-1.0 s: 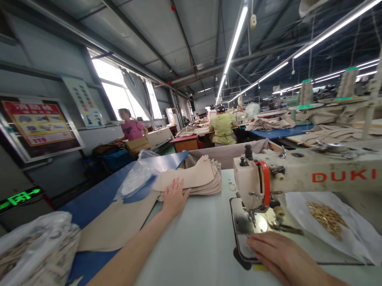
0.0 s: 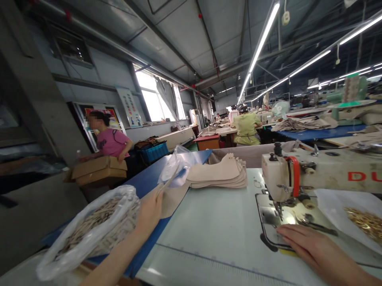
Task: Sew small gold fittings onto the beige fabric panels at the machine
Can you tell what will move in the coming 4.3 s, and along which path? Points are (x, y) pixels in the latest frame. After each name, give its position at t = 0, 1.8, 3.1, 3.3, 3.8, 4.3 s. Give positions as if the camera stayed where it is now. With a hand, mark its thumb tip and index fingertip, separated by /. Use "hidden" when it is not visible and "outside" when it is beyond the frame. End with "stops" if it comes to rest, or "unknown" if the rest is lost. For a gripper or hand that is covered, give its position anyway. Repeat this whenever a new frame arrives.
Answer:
beige fabric panel: (166, 191) (229, 248) (223, 226) stops
small beige fabric tab: hidden hidden (265, 210) (266, 210) (270, 218) (266, 214)
small gold ring fitting: hidden hidden hidden (352, 209) (280, 217) (269, 213)
left hand: (166, 195)/(170, 191) (135, 190)/(138, 194) (266, 212)/(263, 212) (266, 212)/(263, 213) (268, 219)/(267, 224) (264, 215)/(262, 219)
right hand: (286, 240)/(275, 233) (270, 264)/(252, 244) (355, 210)/(345, 211) (362, 212)/(342, 205) (287, 221)/(279, 213) (271, 215)/(270, 214)

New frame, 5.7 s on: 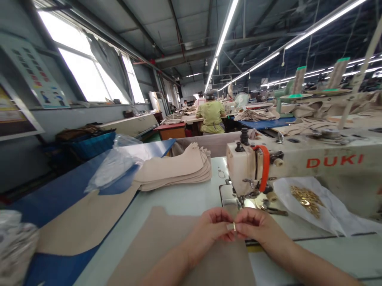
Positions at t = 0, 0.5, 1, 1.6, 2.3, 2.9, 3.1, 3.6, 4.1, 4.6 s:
beige fabric panel: (176, 248) (176, 248) (176, 248) (176, 248) (176, 248) (182, 243) (183, 248) (185, 254) (187, 255) (189, 251)
small beige fabric tab: (230, 227) (231, 230) (234, 223) (235, 222) (236, 222) (243, 219) (238, 221) (239, 220) (240, 216) (240, 221)
small gold ring fitting: (235, 227) (233, 229) (232, 221) (233, 221) (234, 221) (238, 220) (232, 220) hidden hidden hidden
left hand: (240, 228)/(234, 224) (229, 233)/(228, 230) (235, 227)/(227, 226) (233, 225)/(230, 226) (234, 225)/(235, 227) (230, 232)/(229, 212) (230, 238)/(227, 215) (235, 224)/(241, 230) (234, 222)/(239, 232) (233, 221)/(239, 230)
right hand: (236, 226)/(238, 228) (234, 237)/(239, 230) (241, 225)/(242, 230) (240, 225)/(240, 224) (241, 226)/(240, 230) (250, 225)/(249, 227) (245, 225)/(245, 228) (242, 223)/(246, 229) (245, 222)/(246, 229) (257, 256)/(250, 249)

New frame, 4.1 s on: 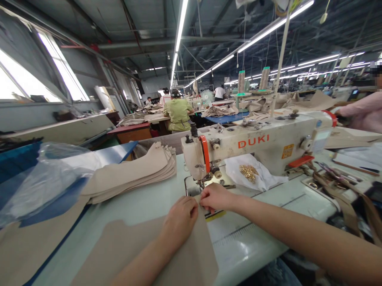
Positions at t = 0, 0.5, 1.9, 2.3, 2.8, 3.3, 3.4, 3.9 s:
beige fabric panel: (149, 253) (152, 247) (153, 237) (150, 241) (158, 229) (165, 220) (164, 219) (164, 215)
small beige fabric tab: (199, 202) (199, 206) (200, 205) (199, 205) (203, 197) (203, 192) stops
left hand: (194, 208)/(199, 215) (193, 207)/(198, 213) (197, 205)/(200, 211) (197, 207)/(202, 209) (201, 198)/(206, 200) (201, 191)/(205, 194) stops
right hand: (204, 205)/(204, 210) (211, 227)/(206, 224) (203, 225)/(201, 224) (203, 221)/(201, 219) (208, 211)/(208, 209) (207, 203)/(207, 203) stops

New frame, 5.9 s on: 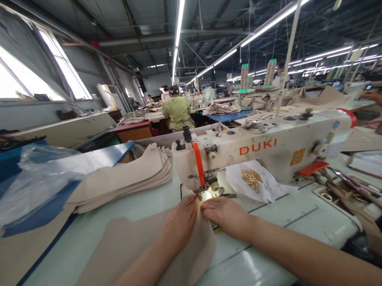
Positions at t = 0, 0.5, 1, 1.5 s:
beige fabric panel: (149, 248) outside (35, 228) (116, 176)
left hand: (196, 207)/(204, 203) (181, 253)/(183, 221) (11, 254)/(40, 222) (132, 190)/(127, 179)
right hand: (204, 218)/(204, 219) (194, 249)/(192, 248) (196, 237)/(186, 234) (198, 232)/(189, 233)

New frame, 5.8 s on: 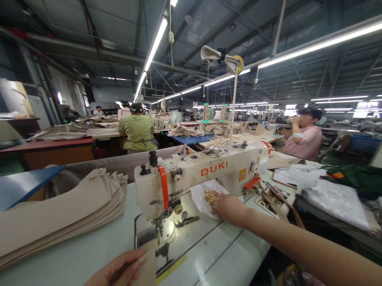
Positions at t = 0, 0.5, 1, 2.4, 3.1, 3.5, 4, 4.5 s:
small beige fabric tab: hidden hidden (144, 262) (147, 267) (145, 285) (144, 277) outside outside
small gold ring fitting: hidden hidden (206, 217) (156, 262) (153, 275) (154, 270) (141, 284) (145, 282)
right hand: (215, 210)/(217, 213) (215, 214)/(214, 217) (204, 220)/(203, 220) (154, 260)/(152, 261) (153, 278)/(157, 269) (153, 271)/(157, 269) (141, 283)/(149, 282) outside/(151, 282)

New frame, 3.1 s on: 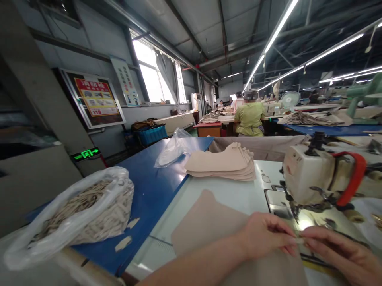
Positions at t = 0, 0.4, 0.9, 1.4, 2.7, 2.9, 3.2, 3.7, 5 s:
small beige fabric tab: (297, 241) (293, 233) (290, 237) (293, 241) (297, 236) (296, 236) (298, 236) (297, 236) (311, 231)
small gold ring fitting: (301, 239) (300, 235) (292, 236) (293, 237) (293, 231) (293, 233) (295, 234) hidden (303, 227)
left hand: (306, 242)/(296, 242) (300, 226)/(293, 229) (304, 246)/(290, 239) (286, 241)/(282, 238) (296, 236)/(292, 237) (293, 237)/(291, 237) (296, 236)/(296, 241) (293, 235)/(296, 242) (275, 278)/(277, 233)
right hand: (306, 242)/(301, 238) (304, 236)/(301, 237) (301, 237)/(299, 241) (300, 253)/(302, 243) (300, 240)/(301, 235) (301, 242)/(302, 241) (302, 239)/(304, 242) (301, 239)/(295, 241) (313, 239)/(321, 244)

